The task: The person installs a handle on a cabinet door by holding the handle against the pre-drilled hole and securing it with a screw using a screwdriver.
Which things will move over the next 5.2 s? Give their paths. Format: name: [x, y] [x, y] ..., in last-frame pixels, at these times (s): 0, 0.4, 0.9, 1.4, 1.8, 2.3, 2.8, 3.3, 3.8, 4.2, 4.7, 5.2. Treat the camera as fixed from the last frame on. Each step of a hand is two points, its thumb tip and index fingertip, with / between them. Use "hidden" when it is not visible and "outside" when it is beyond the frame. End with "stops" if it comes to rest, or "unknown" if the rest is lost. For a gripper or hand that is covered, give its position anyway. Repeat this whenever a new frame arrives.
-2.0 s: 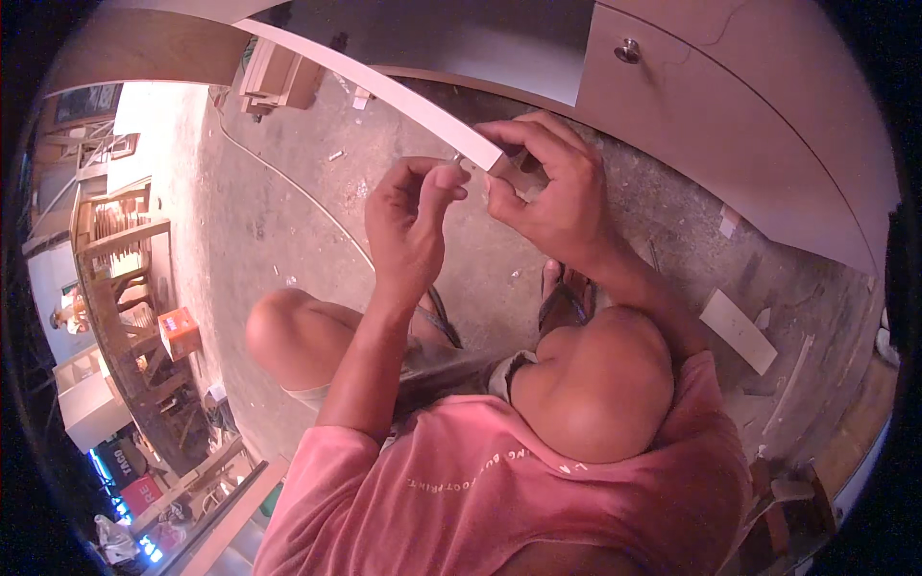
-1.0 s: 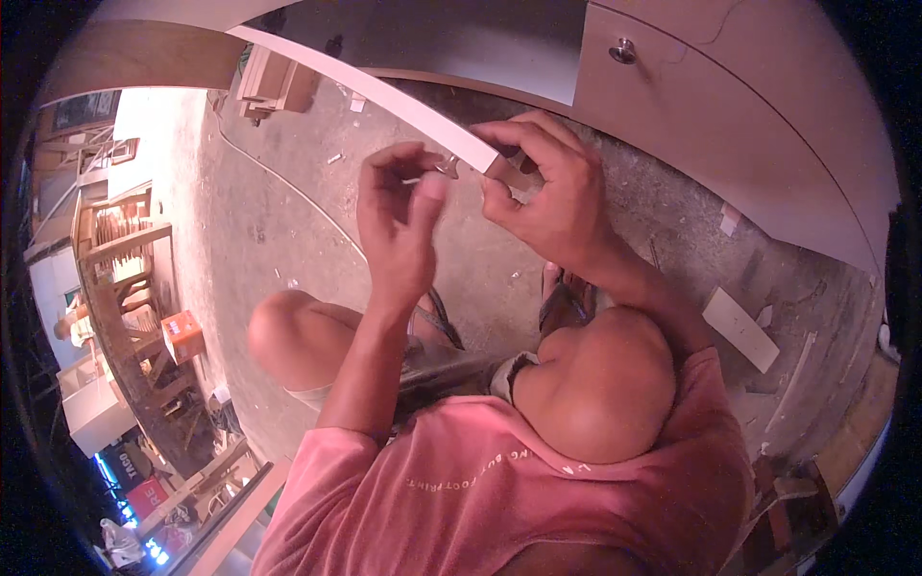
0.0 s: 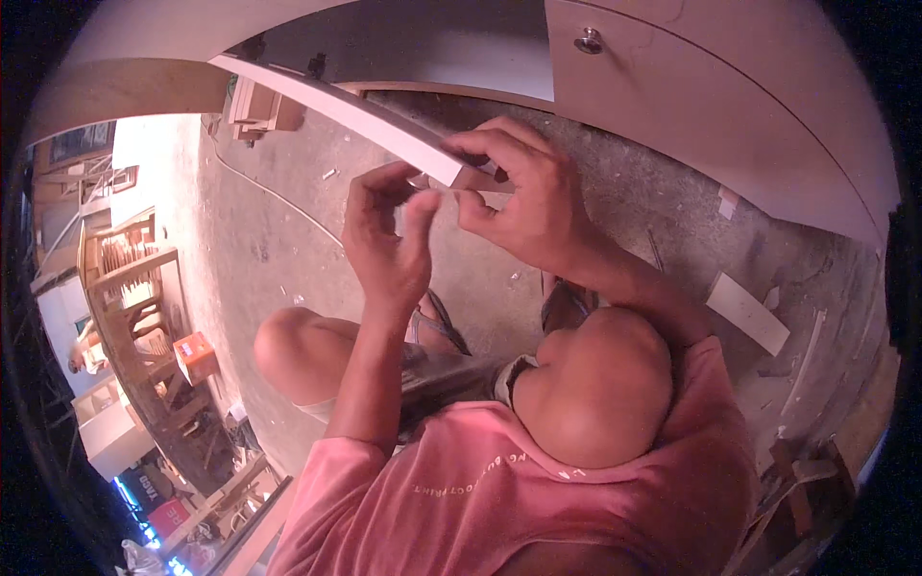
short left cabinet door: [353, 115] [348, 114] [338, 114] [359, 172] [343, 187] [338, 203] [340, 206] [342, 203] [341, 210] [343, 209] [347, 209] [345, 201]
green-handled screwdriver: [655, 251] [655, 251] [655, 251] [666, 282] [547, 224] [467, 244] [466, 244] [456, 230] [444, 230] [437, 219] [437, 213] [426, 206]
left hand: [426, 180]/[410, 172] [422, 180]/[418, 184] [384, 174]/[370, 175] [373, 250]/[348, 232] [349, 278]/[356, 246] [327, 301]/[340, 275] [319, 299]/[348, 280] [327, 290]/[346, 274] [346, 303]/[346, 273] [349, 296]/[350, 263] [367, 295]/[340, 267] [359, 298]/[340, 269]
right hand: [472, 183]/[456, 141] [469, 183]/[455, 138] [513, 193]/[512, 130] [659, 310]/[674, 293] [591, 249]/[577, 195] [509, 260]/[484, 213] [510, 259]/[485, 212] [526, 234]/[482, 192] [515, 234]/[468, 195] [483, 209]/[488, 180] [485, 190]/[500, 159] [496, 200]/[499, 139]

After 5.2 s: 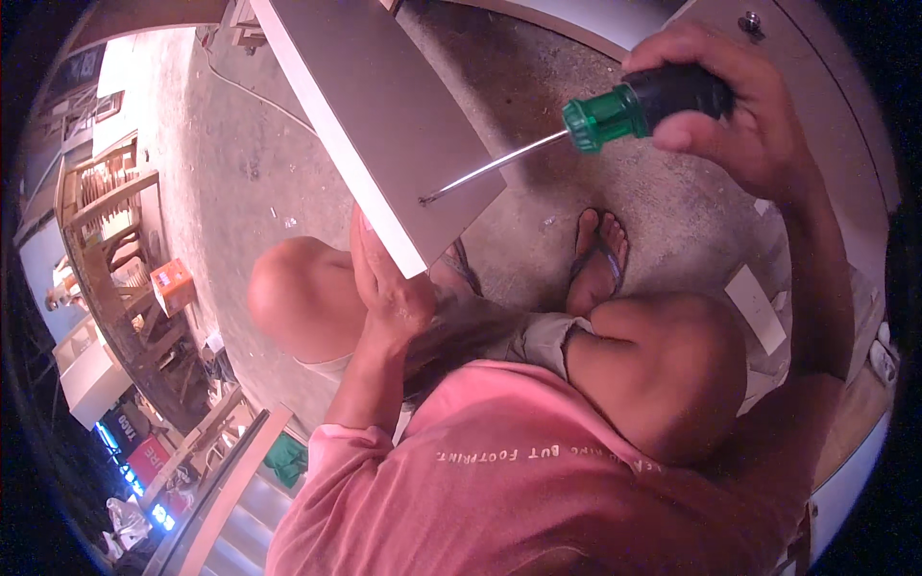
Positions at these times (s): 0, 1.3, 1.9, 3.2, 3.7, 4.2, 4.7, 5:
short left cabinet door: [380, 108] [380, 97] [378, 80] outside outside stops
green-handled screwdriver: [576, 128] [591, 126] [630, 114] [670, 278] stops
short right cabinet door: [814, 115] [814, 115] [814, 115] [814, 115] [814, 115] [828, 171] [776, 146] [777, 298]
left hand: [403, 233]/[383, 191] [388, 219]/[403, 174] [396, 218]/[411, 169] outside outside/[655, 2] outside [499, 5]/outside [668, 87]/[672, 81]
right hand: [661, 149]/[657, 78] [638, 155]/[614, 94] [610, 105]/[636, 107] [643, 299]/[653, 286] [748, 131]/[777, 92] [744, 61]/[760, 28] [742, 97]/[761, 68] [679, 340]/[711, 298]

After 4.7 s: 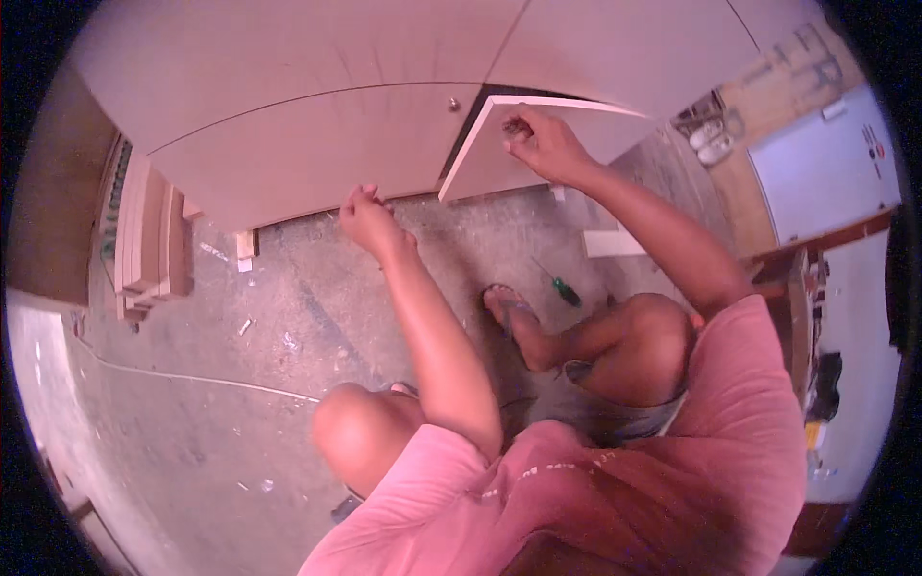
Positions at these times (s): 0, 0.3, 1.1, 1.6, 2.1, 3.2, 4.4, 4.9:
short right cabinet door: [540, 147] [598, 188] [634, 187] [632, 187] [634, 184] [645, 177] [661, 189] [618, 169]
tall cabinet door: [619, 50] [619, 50] [619, 50] [619, 50] [619, 50] [619, 50] [619, 50] [643, 39]
left hand: [361, 189]/[360, 183] [475, 174]/[473, 171] [469, 150]/[472, 143] [465, 147]/[467, 143] [470, 144]/[465, 142] [491, 129]/[503, 131] [465, 100]/[472, 116] [510, 80]/[484, 121]
right hand: [511, 144]/[508, 122] [588, 255]/[578, 227] [629, 293]/[606, 278] [628, 291]/[606, 278] [632, 287]/[608, 276] [623, 286]/[599, 266] [606, 274]/[587, 248] [543, 229]/[524, 188]

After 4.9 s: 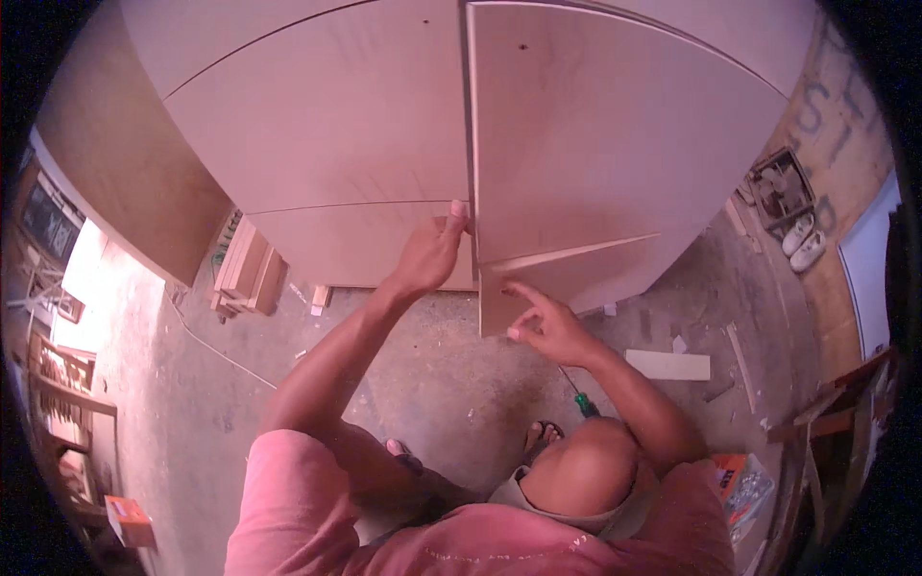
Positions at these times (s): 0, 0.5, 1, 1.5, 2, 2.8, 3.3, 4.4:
short right cabinet door: [569, 284] [567, 249] [567, 249] [567, 249] [567, 249] hidden hidden hidden
tall cabinet door: [612, 130] [636, 152] [673, 199] [546, 148] [541, 134] [625, 199] [686, 193] [680, 170]
chrome cabinet knob: hidden hidden hidden hidden hidden hidden [529, 282] [492, 214]
left hand: [460, 201]/[469, 234] [467, 221]/[486, 263] [533, 180]/[528, 179] [501, 152]/[497, 139] [357, 135]/[374, 116] [525, 338]/[535, 177] [440, 315]/[561, 226] [518, 228]/[525, 204]
right hand: [510, 338]/[504, 297] [524, 286]/[508, 277] [591, 325]/[557, 306] [563, 310]/[536, 309] [593, 337]/[581, 322] [759, 475]/[764, 477] [558, 301]/[559, 285] [540, 231]/[551, 224]

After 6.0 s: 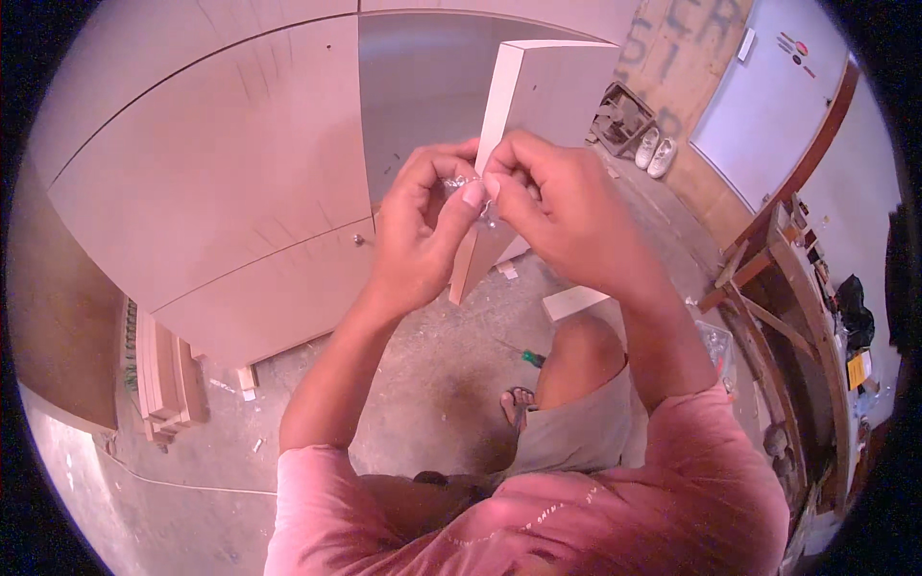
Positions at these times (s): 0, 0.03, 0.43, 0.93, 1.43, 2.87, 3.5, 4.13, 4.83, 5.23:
tall cabinet door: [540, 122] [541, 122] [545, 138] [539, 133] [535, 122] [533, 184] [543, 209] [556, 218] [603, 149] [607, 144]
chrome cabinet knob: [461, 192] [462, 191] [473, 194] [486, 199] [465, 196] hidden [376, 213] [411, 180] [428, 165] [424, 157]
left hand: [472, 185]/[476, 183] [475, 186]/[478, 184] [487, 202]/[492, 196] [460, 183]/[464, 183] [466, 216]/[461, 202] [589, 320]/[607, 327] [353, 187]/[372, 182] [364, 192]/[383, 191] [429, 166]/[416, 161] [420, 159]/[410, 153]
right hand: [495, 181]/[503, 182] [495, 182]/[504, 183] [501, 200]/[499, 214] [481, 239]/[511, 180] [500, 159]/[503, 126] [545, 169]/[546, 136] [567, 167]/[579, 134] [601, 163]/[616, 139] [595, 202]/[594, 179] [588, 208]/[584, 183]

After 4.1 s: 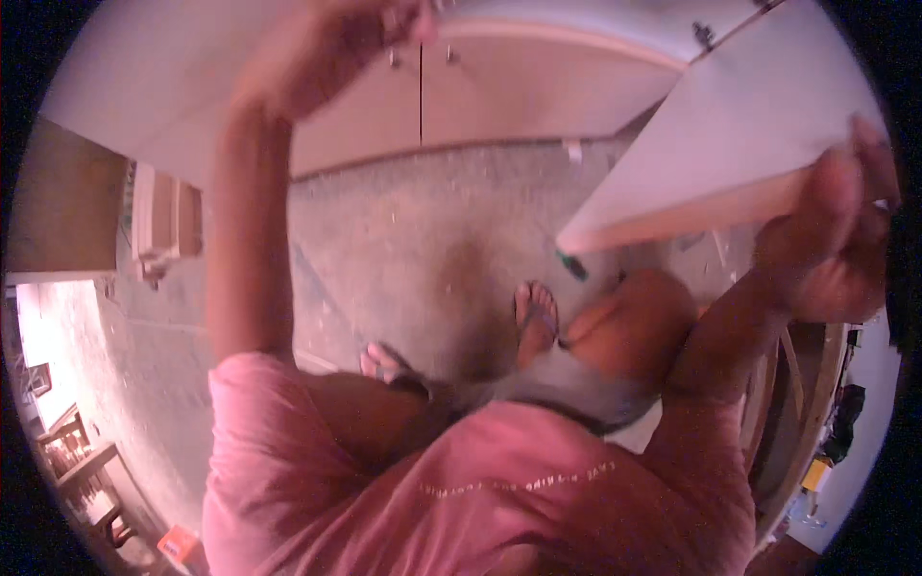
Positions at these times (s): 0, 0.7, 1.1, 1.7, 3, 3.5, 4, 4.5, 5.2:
tall cabinet door: [728, 144] [853, 116] [857, 115] hidden [850, 107] [857, 117] [751, 97] [795, 86] [803, 100]
left hand: outside [519, 1]/outside outside outside [445, 106]/[445, 89] outside [641, 10]/[643, 10] [680, 93]/[687, 85] [719, 153]/[728, 160]

